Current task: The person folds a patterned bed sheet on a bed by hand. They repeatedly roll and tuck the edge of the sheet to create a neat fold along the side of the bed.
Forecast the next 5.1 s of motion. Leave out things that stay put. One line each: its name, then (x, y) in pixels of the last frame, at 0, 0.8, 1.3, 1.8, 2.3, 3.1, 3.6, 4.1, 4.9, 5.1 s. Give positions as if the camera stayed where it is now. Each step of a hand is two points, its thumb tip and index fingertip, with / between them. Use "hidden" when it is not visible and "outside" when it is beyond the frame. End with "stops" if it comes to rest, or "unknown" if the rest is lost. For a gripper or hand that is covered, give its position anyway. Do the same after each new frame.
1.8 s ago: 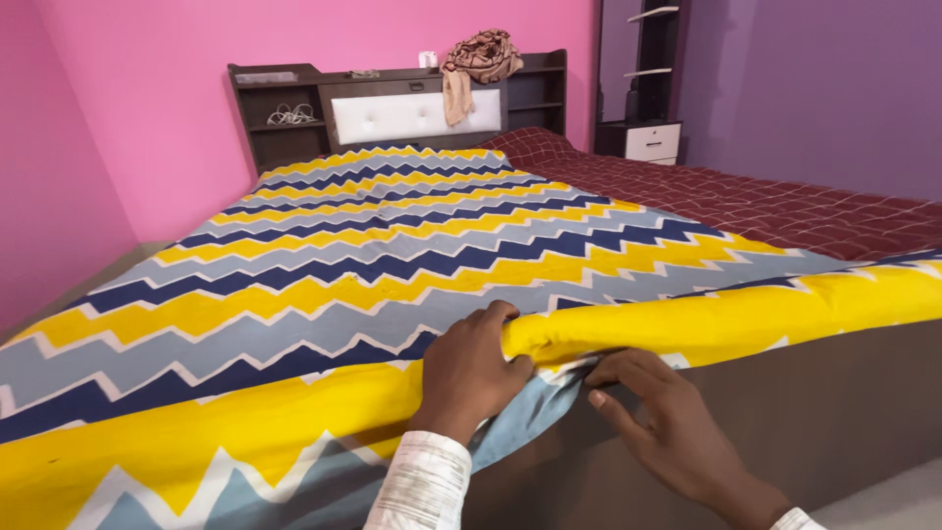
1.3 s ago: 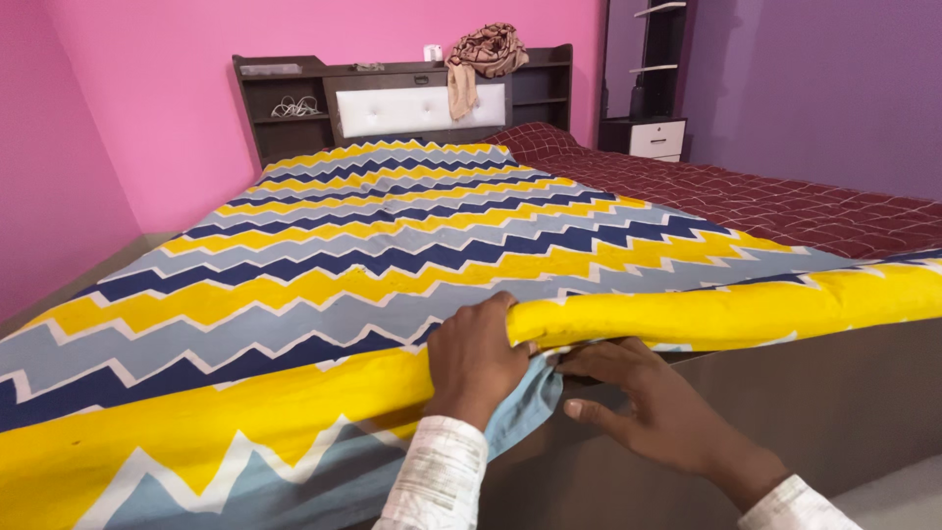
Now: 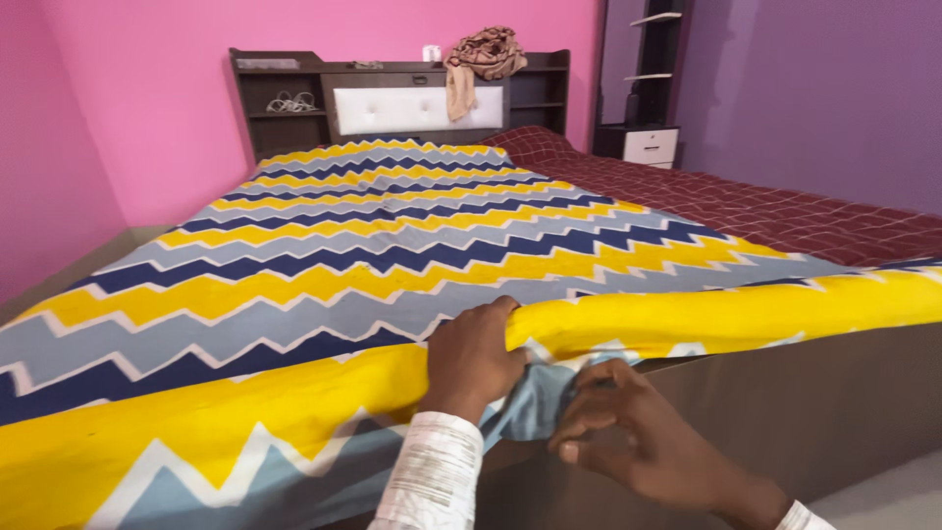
yellow, blue and grey zigzag bed sheet: (397, 275) (444, 266) (410, 265) (362, 277) (318, 286) (242, 284) (274, 282) (358, 270) (446, 266) (430, 269)
left hand: (526, 355)/(513, 308) (536, 362)/(513, 303) (465, 378)/(461, 323) (240, 426)/(272, 359) outside outside outside (273, 370)/(242, 321) (544, 355)/(504, 321) (543, 340)/(503, 326)
right hand: (579, 437)/(574, 433) (556, 433)/(547, 420) (505, 405)/(494, 376) (453, 403)/(454, 387) outside/(161, 484) (200, 468)/(179, 384) (214, 472)/(205, 383) (507, 382)/(489, 316) (701, 355)/(707, 317) (633, 442)/(626, 420)

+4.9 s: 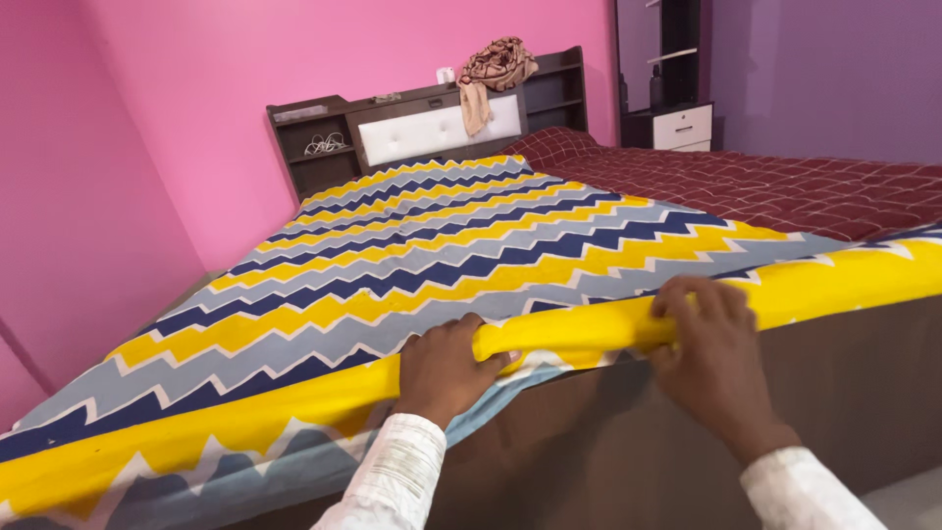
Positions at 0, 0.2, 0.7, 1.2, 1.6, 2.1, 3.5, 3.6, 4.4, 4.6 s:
yellow, blue and grey zigzag bed sheet: (419, 287) (410, 289) (399, 289) (395, 289) (396, 292) (394, 290) (388, 293) (391, 294) (420, 295) (416, 291)
left hand: (515, 359)/(482, 330) (515, 345)/(482, 334) (522, 342)/(490, 344) (520, 343)/(488, 342) (526, 343)/(494, 332) (538, 361)/(512, 322) (551, 348)/(513, 326) (546, 345)/(510, 326) (519, 371)/(507, 327) (525, 369)/(505, 318)
right hand: (660, 349)/(659, 312) (597, 433)/(588, 413) (542, 432)/(531, 381) (550, 426)/(546, 382) (574, 422)/(573, 376) (568, 416)/(566, 355) (587, 446)/(570, 379) (596, 440)/(585, 400) (568, 403)/(569, 385) (576, 412)/(579, 393)

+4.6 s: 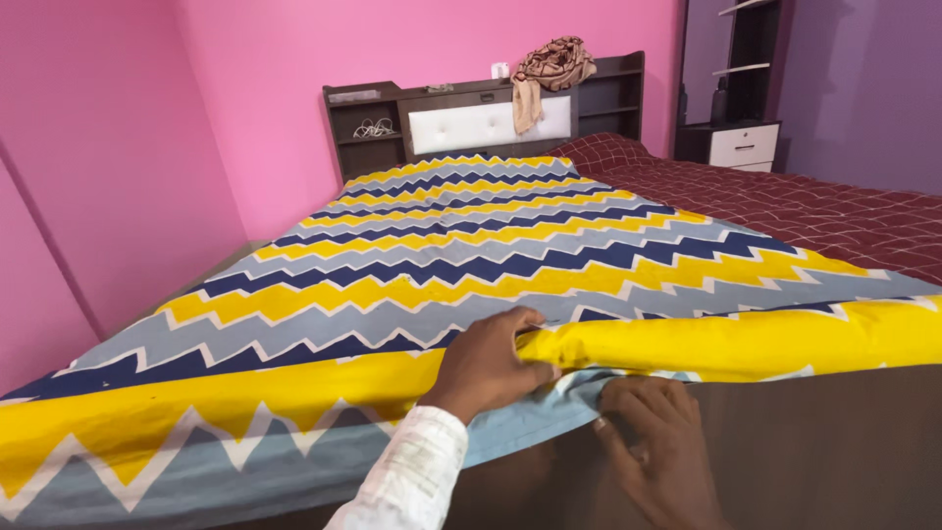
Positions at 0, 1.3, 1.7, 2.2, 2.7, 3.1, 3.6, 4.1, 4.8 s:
yellow, blue and grey zigzag bed sheet: (453, 284) (428, 283) (424, 282) (437, 285) (443, 282) (446, 287) (450, 284) (466, 284) (422, 290)
left hand: (554, 377)/(539, 323) (582, 366)/(556, 333) (592, 374)/(553, 346) (579, 364)/(555, 332) (585, 360)/(564, 328) (587, 358)/(569, 320) (538, 376)/(525, 333) (522, 382)/(498, 344) (457, 389)/(441, 339)
right hand: (602, 429)/(608, 411) (611, 409)/(609, 392) (620, 435)/(602, 399) (590, 415)/(588, 382) (587, 386)/(592, 379) (611, 371)/(616, 379) (648, 414)/(636, 377) (622, 380)/(608, 368) (587, 377)/(587, 371)

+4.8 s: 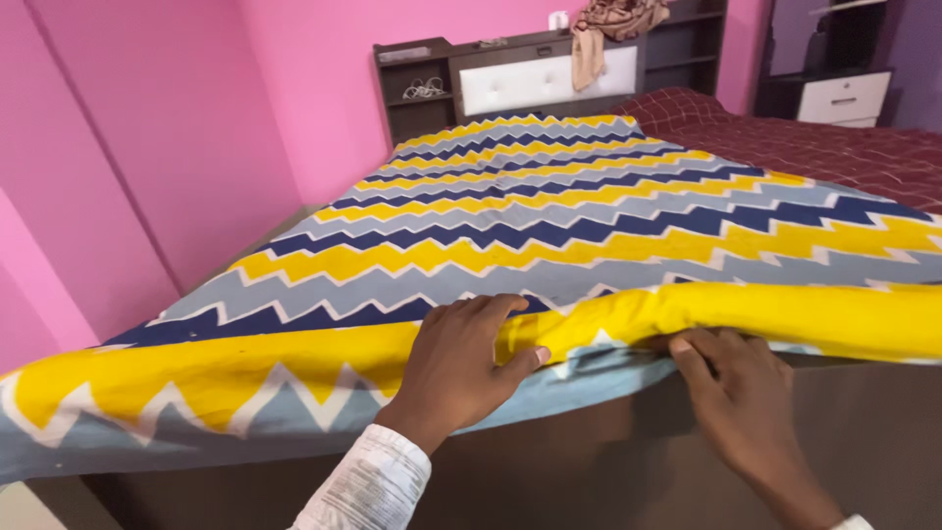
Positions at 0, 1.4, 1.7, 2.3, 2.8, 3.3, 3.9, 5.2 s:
yellow, blue and grey zigzag bed sheet: (500, 253) (474, 250) (479, 249) (479, 250) (478, 247) (456, 246) (463, 231) (494, 223)
left hand: (541, 357)/(522, 305) (574, 349)/(556, 308) (603, 362)/(575, 295) (606, 333)/(575, 300) (591, 349)/(568, 295) (599, 317)/(577, 299) (590, 319)/(576, 304) (615, 320)/(579, 343)
right hand: (680, 352)/(677, 345) (681, 425)/(694, 421) (654, 377)/(642, 352) (631, 360)/(628, 347) (659, 375)/(652, 349) (639, 400)/(627, 360) (755, 305)/(713, 321) (744, 281)/(686, 301)

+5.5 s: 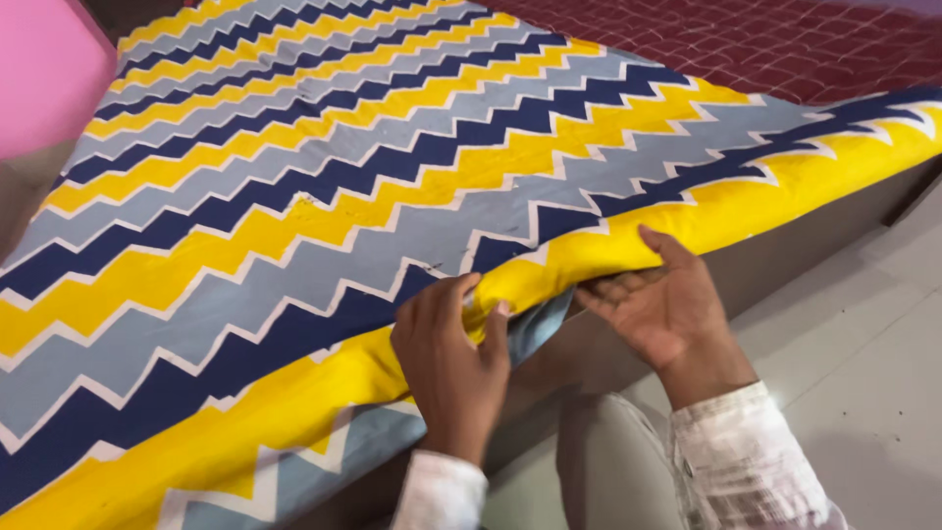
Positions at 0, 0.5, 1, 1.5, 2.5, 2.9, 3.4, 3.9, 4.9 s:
yellow, blue and grey zigzag bed sheet: (353, 199) (384, 223) (379, 220) (360, 199) (361, 197) (363, 203) (368, 202) (361, 206) (356, 203)
left hand: (501, 304)/(474, 281) (483, 311)/(498, 296) (457, 310)/(498, 311) (472, 320)/(501, 306) (485, 295)/(516, 289) (477, 280)/(505, 272) (506, 301)/(521, 292) (557, 348)/(526, 320) (621, 357)/(592, 309)
right hand: (644, 228)/(606, 234) (619, 247)/(630, 239) (623, 258)/(641, 245) (627, 247)/(615, 247) (606, 254)/(588, 262) (589, 266)/(584, 249) (604, 250)/(593, 246) (641, 258)/(658, 246) (577, 258)/(561, 228)

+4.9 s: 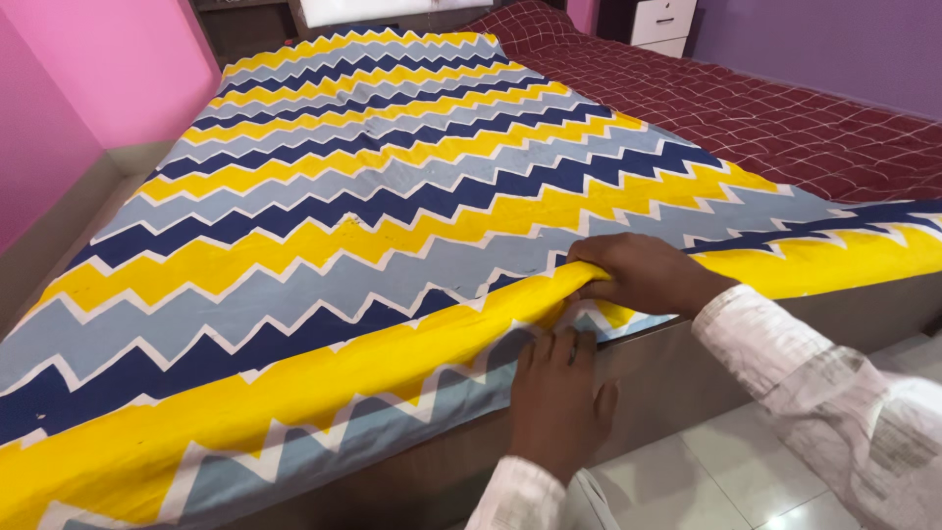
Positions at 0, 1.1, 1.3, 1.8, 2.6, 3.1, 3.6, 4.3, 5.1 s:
yellow, blue and grey zigzag bed sheet: (405, 224) (416, 221) (413, 221) (408, 225) (426, 203) (432, 208) (415, 217) (422, 226) (434, 247)
left hand: (609, 391)/(588, 344) (623, 357)/(582, 337) (600, 392)/(581, 379) (525, 327)/(515, 289) (569, 305)/(567, 276) (573, 322)/(565, 276) (500, 340)/(489, 303) (513, 348)/(491, 307) (503, 344)/(488, 306)
right hand: (582, 299)/(572, 271) (587, 303)/(579, 274) (589, 303)/(580, 275) (636, 317)/(634, 308) (669, 284)/(594, 279) (676, 278)/(619, 255) (628, 306)/(562, 306) (617, 315)/(546, 318) (620, 306)/(547, 298)

